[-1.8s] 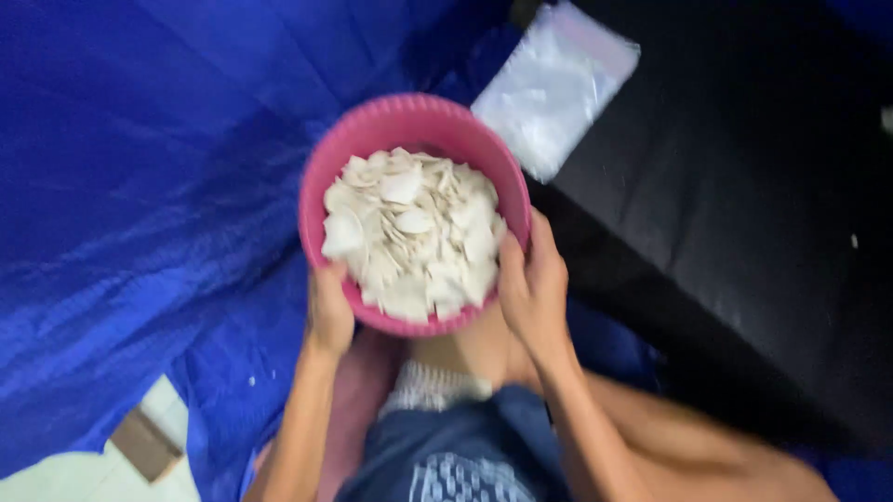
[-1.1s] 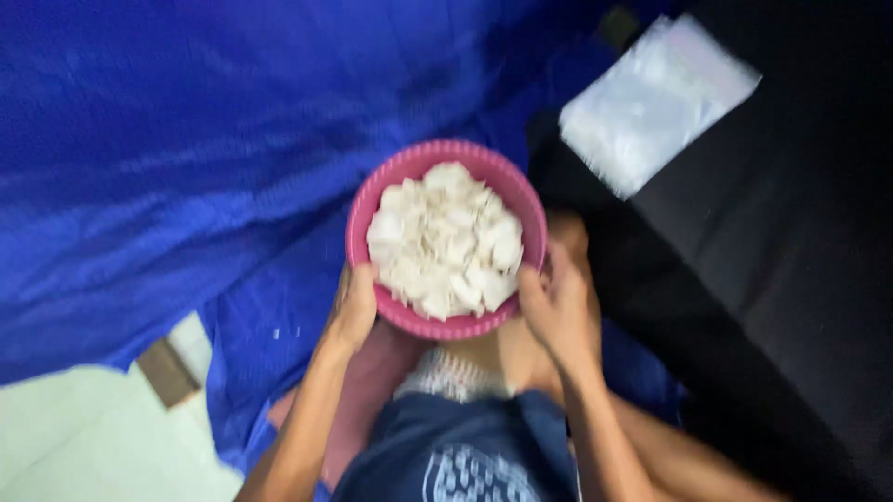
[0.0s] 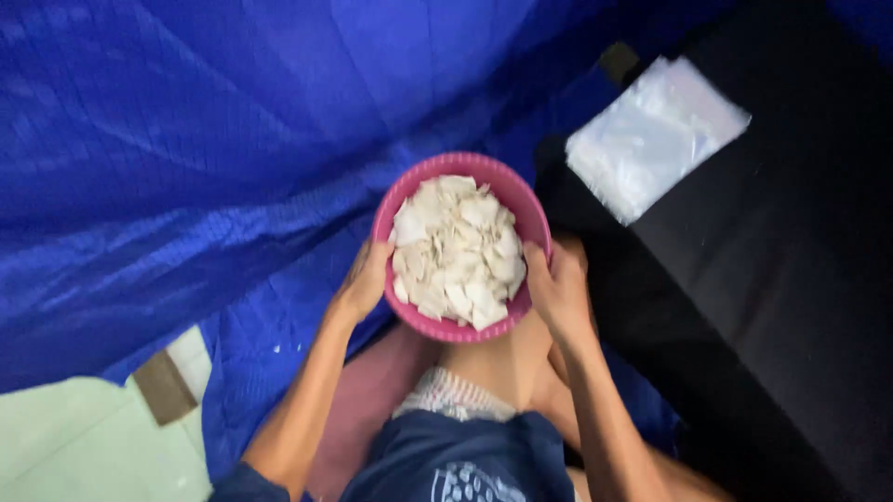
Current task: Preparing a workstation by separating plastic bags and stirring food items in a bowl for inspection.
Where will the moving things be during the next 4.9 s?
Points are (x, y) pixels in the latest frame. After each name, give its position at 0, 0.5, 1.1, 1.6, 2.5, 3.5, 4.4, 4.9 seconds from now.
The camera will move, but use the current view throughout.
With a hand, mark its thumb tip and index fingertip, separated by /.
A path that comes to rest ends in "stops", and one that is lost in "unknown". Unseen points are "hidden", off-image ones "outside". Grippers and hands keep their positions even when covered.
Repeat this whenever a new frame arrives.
pink plastic bowl of white chips: (462, 247) (463, 251) (483, 258) (487, 261) (498, 267) (490, 256) (490, 253) (489, 246)
left hand: (396, 244)/(411, 243) (392, 220)/(407, 212) (407, 231)/(429, 223) (412, 233)/(429, 221) (428, 243)/(440, 229) (418, 240)/(435, 225) (417, 233)/(433, 222) (423, 219)/(437, 210)
right hand: (531, 245)/(527, 274) (529, 255)/(517, 280) (551, 261)/(539, 284) (557, 270)/(546, 288) (570, 270)/(557, 292) (561, 262)/(550, 275) (556, 253)/(547, 277) (556, 253)/(549, 264)

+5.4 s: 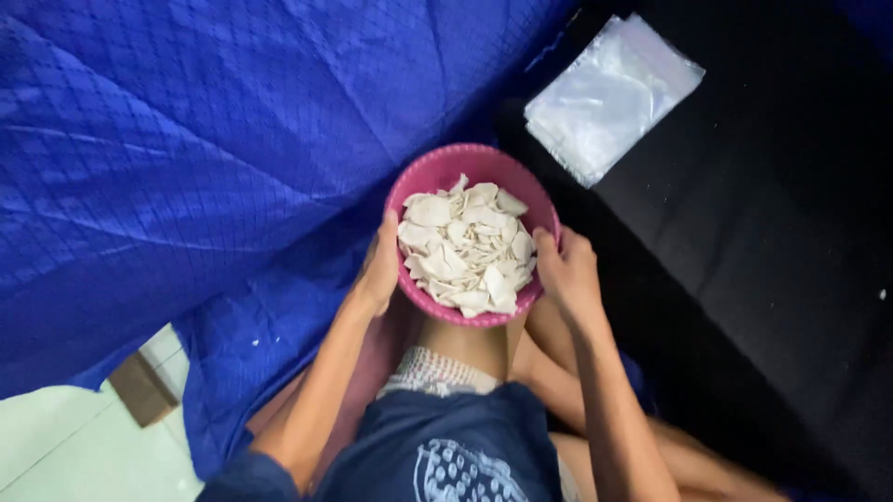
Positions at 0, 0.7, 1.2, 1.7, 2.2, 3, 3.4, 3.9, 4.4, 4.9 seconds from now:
pink plastic bowl of white chips: (472, 234) (489, 247) (482, 237) (485, 237) (485, 241) (489, 240) (488, 238) (479, 242) stops
left hand: (398, 205)/(413, 199) (417, 219)/(428, 203) (403, 216)/(425, 200) (407, 218)/(431, 203) (412, 225)/(426, 203) (428, 218)/(433, 200) (427, 214)/(435, 196) (391, 235)/(415, 215) (402, 241)/(412, 219) (403, 219)/(417, 196)
right hand: (540, 233)/(534, 245) (561, 246)/(551, 262) (558, 240)/(550, 255) (559, 242)/(551, 253) (557, 244)/(544, 260) (560, 243)/(551, 268) (561, 242)/(549, 268) (560, 245)/(550, 266) (548, 246)/(539, 272) (551, 251)/(534, 260)

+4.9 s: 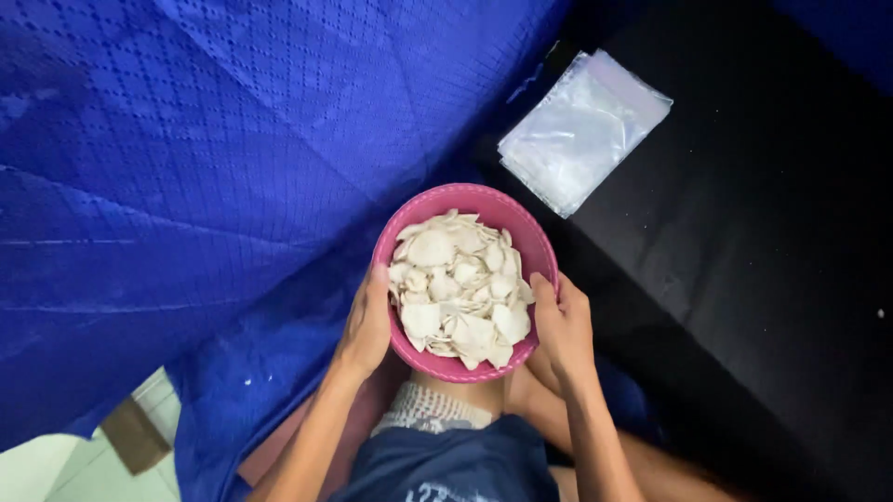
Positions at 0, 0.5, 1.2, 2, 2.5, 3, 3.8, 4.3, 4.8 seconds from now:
pink plastic bowl of white chips: (465, 282) (465, 288) (466, 288) (489, 295) (499, 302) (494, 304) (463, 283) (427, 259) (423, 265)
left hand: (386, 264)/(401, 239) (386, 271)/(402, 247) (392, 269)/(407, 251) (402, 271)/(423, 261) (417, 284)/(435, 263) (424, 284)/(439, 264) (373, 274)/(390, 248) (336, 256)/(360, 230) (339, 270)/(359, 244)
right hand: (538, 280)/(523, 289) (538, 283)/(524, 290) (535, 287)/(527, 297) (562, 294)/(560, 316) (575, 300)/(565, 318) (574, 305)/(561, 322) (547, 274)/(536, 304) (511, 247)/(507, 268) (495, 252)/(495, 275)

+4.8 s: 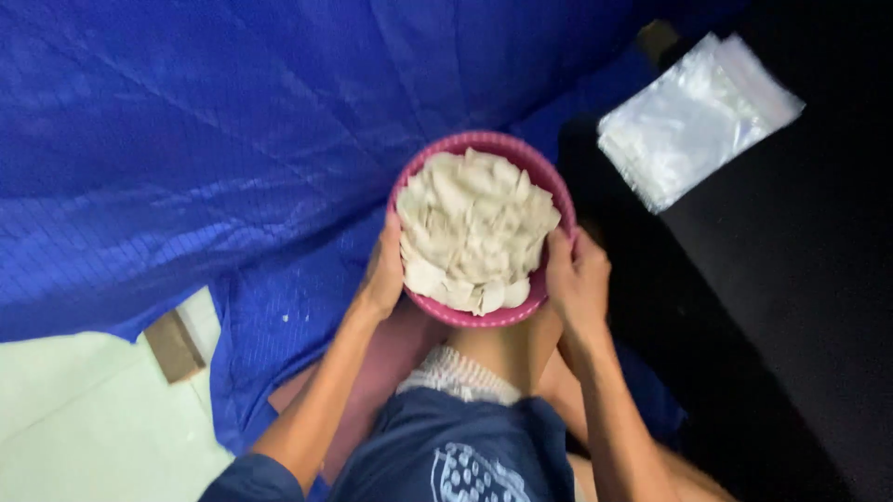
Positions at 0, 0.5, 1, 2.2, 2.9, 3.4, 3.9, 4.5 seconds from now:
pink plastic bowl of white chips: (481, 229) (489, 224) (490, 228) (507, 247) (508, 248) (512, 248) (521, 254) (532, 263)
left hand: (403, 214)/(421, 195) (418, 207)/(433, 189) (417, 211)/(432, 197) (435, 220)/(451, 207) (434, 229)/(447, 208) (437, 230)/(450, 205) (454, 235)/(460, 217) (460, 260)/(466, 236)
right hand: (556, 232)/(549, 256) (565, 228)/(553, 249) (569, 231)/(557, 251) (546, 258)/(512, 246) (520, 239)/(508, 248) (517, 243)/(520, 253) (576, 286)/(575, 286) (585, 282)/(575, 286)

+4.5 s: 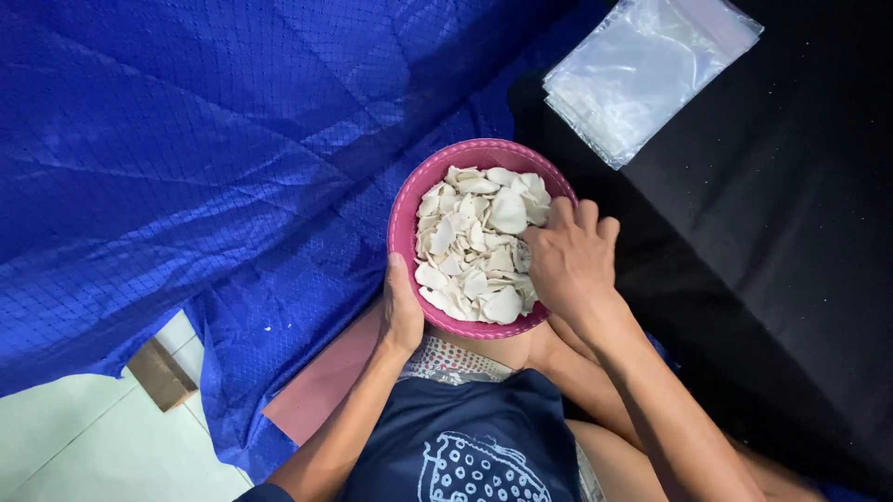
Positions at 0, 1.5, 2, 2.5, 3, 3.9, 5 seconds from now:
pink plastic bowl of white chips: (486, 238) (618, 294) (872, 257) (866, 269) (879, 273) outside (890, 272)
white plastic spoon: hidden (827, 256) outside outside outside outside outside
left hand: (407, 251)/(413, 222) (491, 266)/(526, 241) (779, 167)/(787, 161) (793, 176)/(775, 172) (800, 185)/(799, 173) (795, 201)/(813, 178) (799, 194)/(815, 173)
right hand: (543, 246)/(535, 252) (853, 256)/(879, 244) outside outside outside outside outside

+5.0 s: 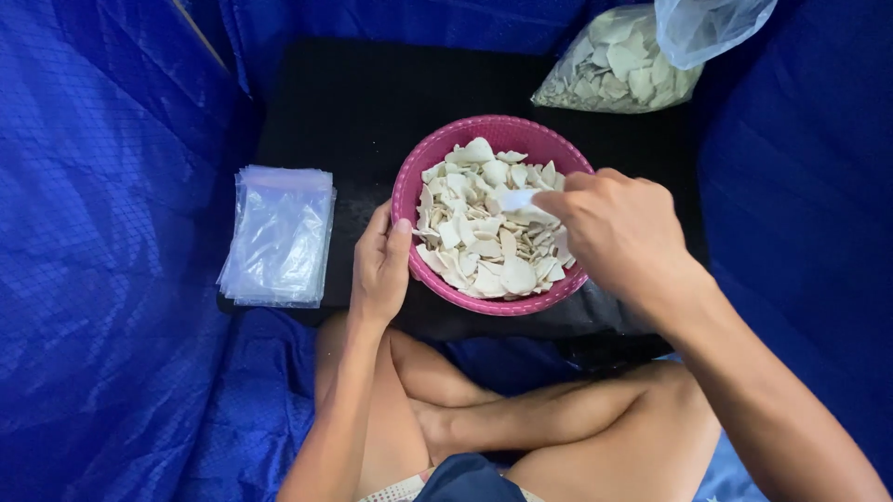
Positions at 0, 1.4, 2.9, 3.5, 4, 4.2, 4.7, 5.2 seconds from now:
pink plastic bowl of white chips: (495, 215) (497, 215) (497, 216) (493, 215) (494, 208) (517, 212) (583, 223) (588, 224)
white plastic spoon: (530, 202) (545, 167) (519, 169) (532, 223) (538, 224) (589, 207) (609, 225) (633, 187)
left hand: (402, 222)/(415, 192) (401, 220)/(414, 197) (405, 222)/(418, 197) (398, 224)/(406, 196) (418, 229)/(415, 194) (424, 234)/(438, 209) (493, 235)/(503, 218) (509, 241)/(495, 204)
right hand: (580, 203)/(555, 220) (547, 154)/(558, 155) (549, 173)/(519, 176) (560, 242)/(544, 217) (556, 242)/(549, 222) (601, 209)/(599, 196) (615, 234)/(601, 226) (638, 194)/(617, 186)

